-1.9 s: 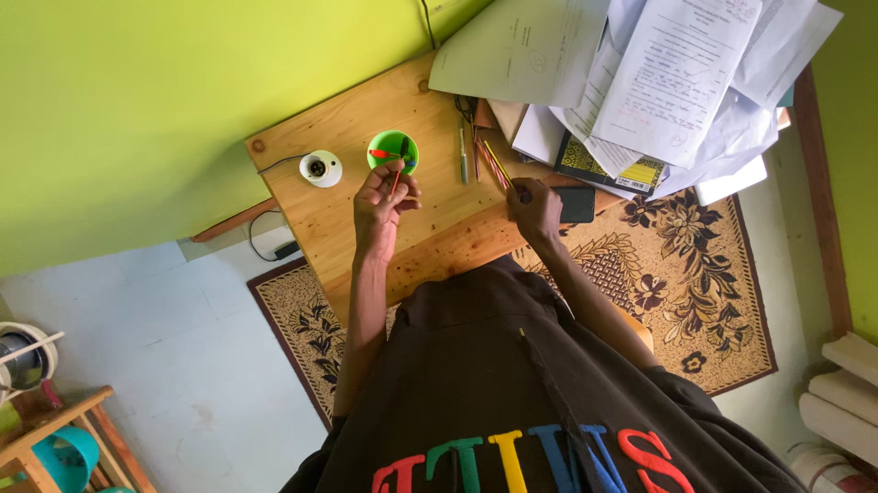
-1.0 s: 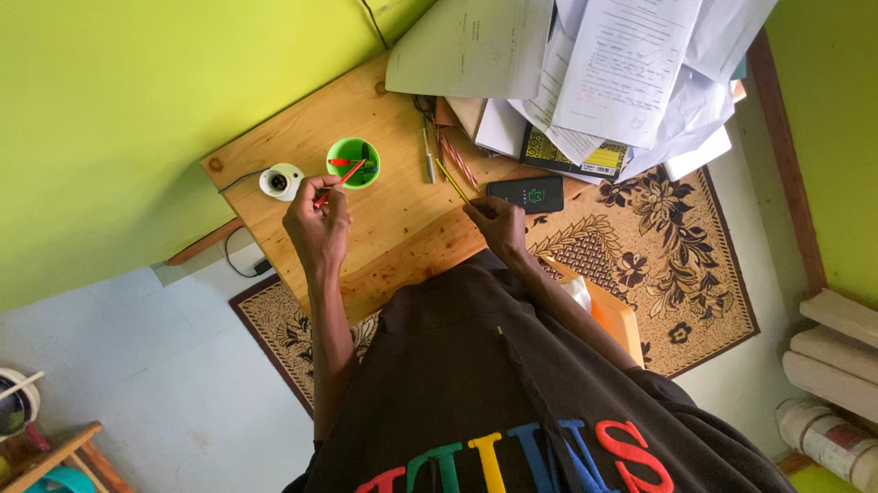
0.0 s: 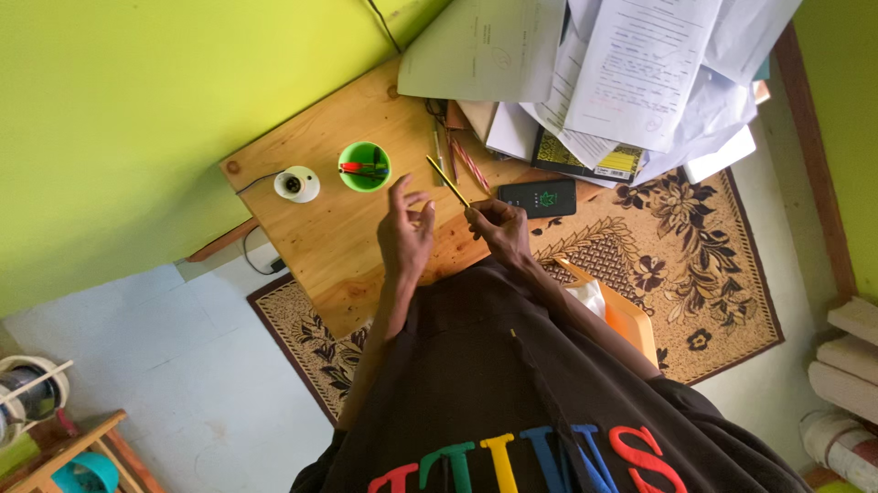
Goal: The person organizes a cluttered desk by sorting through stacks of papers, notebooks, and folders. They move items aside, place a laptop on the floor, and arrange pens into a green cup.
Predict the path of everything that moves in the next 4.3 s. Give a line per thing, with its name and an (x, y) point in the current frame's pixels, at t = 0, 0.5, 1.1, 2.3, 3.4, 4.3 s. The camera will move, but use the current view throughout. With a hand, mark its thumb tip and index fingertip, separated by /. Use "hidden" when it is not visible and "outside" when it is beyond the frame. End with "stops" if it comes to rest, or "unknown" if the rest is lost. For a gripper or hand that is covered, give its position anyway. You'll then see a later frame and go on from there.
yellow and black pencil: (449, 182) (424, 194) (356, 185) (365, 182) hidden hidden
red and white striped pencils: (471, 164) (471, 164) (464, 170) (431, 187) (361, 188) hidden
brown pen: (453, 157) (453, 157) (453, 157) (453, 157) hidden (450, 179)
left hand: (429, 197)/(412, 175) (425, 191)/(407, 185) (350, 189)/(336, 174) (443, 191)/(439, 187) (359, 214)/(365, 211) (454, 191)/(455, 182)
right hand: (471, 211)/(470, 212) (459, 224)/(461, 223) (475, 194)/(479, 180) (443, 210)/(443, 201) (455, 173)/(467, 156) (454, 203)/(454, 191)

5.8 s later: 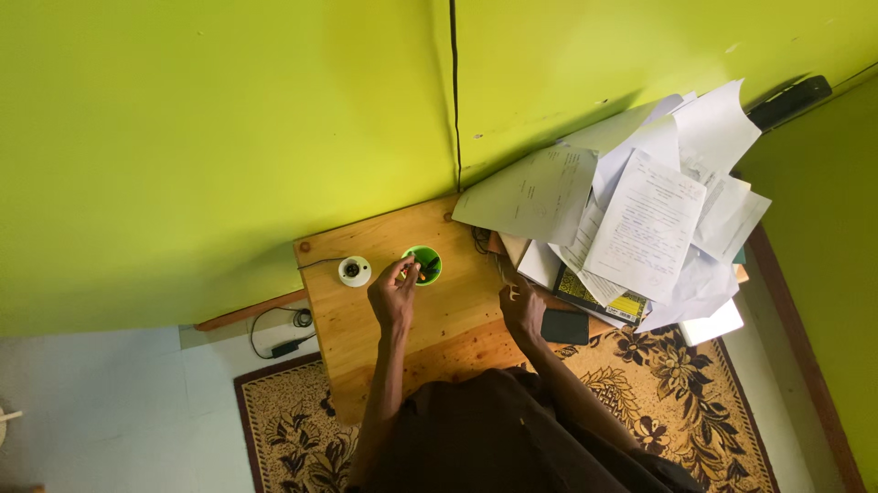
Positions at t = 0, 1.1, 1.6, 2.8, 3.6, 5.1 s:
silver pen: (503, 275) (460, 280) (464, 282) (508, 253) (496, 239) (475, 240)
brown paper-covered book: (513, 248) (513, 248) (526, 240) (611, 217) stops
large pale printed sheet: (535, 194) (535, 194) (535, 194) (514, 197) (514, 191) (513, 188)
left hand: (415, 267)/(408, 258) (465, 288)/(467, 294) (465, 294)/(470, 295) (509, 255)/(508, 241) (499, 241)/(493, 234) (482, 249)/(478, 240)
right hand: (505, 286)/(509, 273) (512, 280)/(501, 276) (523, 233)/(505, 235) (606, 255)/(595, 263) (512, 273)/(514, 269) (500, 249)/(494, 242)

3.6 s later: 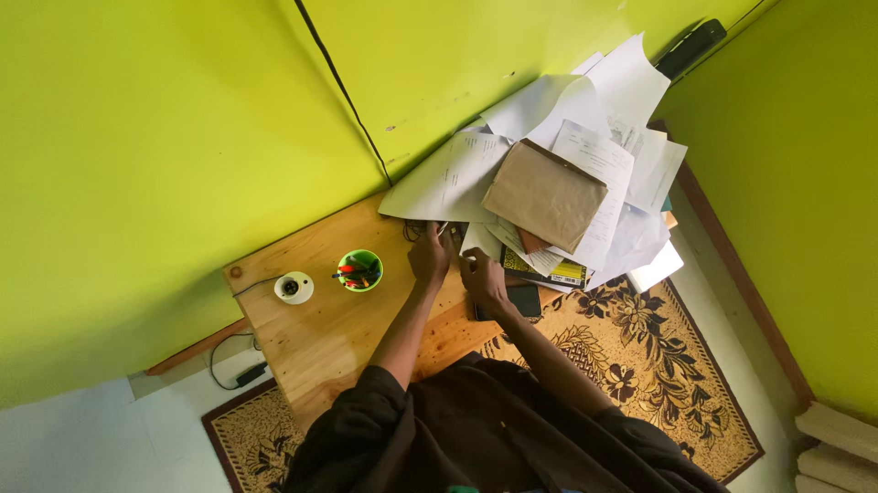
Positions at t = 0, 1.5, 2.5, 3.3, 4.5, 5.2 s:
silver pen: (442, 230) (417, 240) (343, 261) hidden hidden hidden
large pale printed sheet: (446, 182) (445, 178) (445, 178) (445, 178) (445, 178) (454, 161)
left hand: (444, 233)/(438, 226) (425, 248)/(420, 239) (357, 260)/(349, 271) (360, 270)/(354, 272) (379, 282)/(337, 254) (377, 292)/(337, 256)
right hand: (463, 262)/(465, 257) (444, 243)/(438, 236) (381, 251)/(382, 248) (371, 262)/(371, 249) (417, 236)/(413, 237) (447, 154)/(436, 162)

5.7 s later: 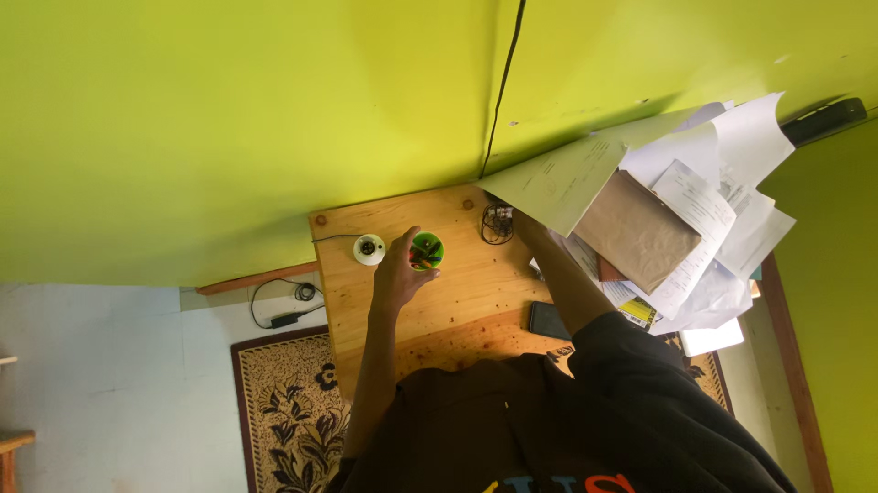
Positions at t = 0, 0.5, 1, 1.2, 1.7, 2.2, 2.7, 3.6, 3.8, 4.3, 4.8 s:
blue marker: hidden (538, 231) (511, 243) (488, 239) (423, 265) (425, 256) (426, 245) stops
small white bottle: (502, 212) (502, 212) (502, 212) (502, 212) (502, 212) (502, 212) (495, 244) (513, 279) (503, 278) (495, 296) (487, 284)
left hand: (440, 273)/(415, 227) (439, 275)/(416, 227) (441, 286)/(419, 233) (442, 259)/(424, 228) (419, 269)/(412, 248) (417, 259)/(414, 253) (407, 239)/(406, 235) (485, 290)/(476, 274) (481, 289)/(474, 272) (468, 298)/(456, 302) (457, 294)/(437, 279)
right hand: (518, 201)/(521, 213) (503, 228)/(511, 234) (505, 258)/(515, 251) (486, 257)/(493, 238) (463, 269)/(464, 258) (478, 258)/(480, 252) (486, 255)/(489, 254) (494, 280)/(479, 277) (490, 284)/(467, 294) (472, 284)/(476, 313) (482, 232)/(490, 229)

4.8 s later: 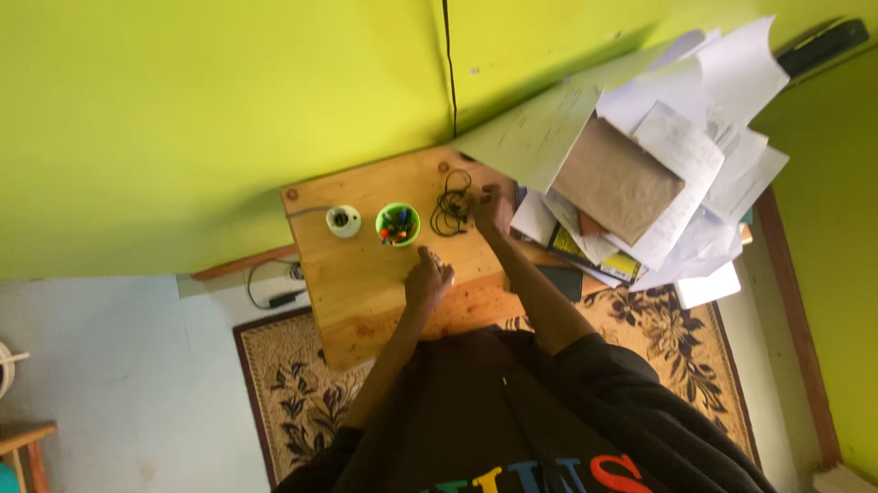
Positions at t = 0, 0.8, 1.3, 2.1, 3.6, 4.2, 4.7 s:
small white bottle: (439, 263) (464, 231) stops
black wired earphones: (453, 205) (456, 206) (475, 198) (489, 203) (496, 221) (562, 203) (532, 202)
left hand: (451, 265)/(430, 252) (449, 224)/(444, 208) (450, 195)/(451, 188) (377, 177)/(374, 162) (313, 187)/(333, 195) (508, 226)/(539, 227) (474, 169)/(493, 167)
right hand: (471, 198)/(480, 194) (480, 210)/(472, 201) (523, 221)/(526, 200) (696, 241)/(664, 232) (678, 274)/(671, 291) (605, 218)/(592, 221) (553, 271)/(539, 305)

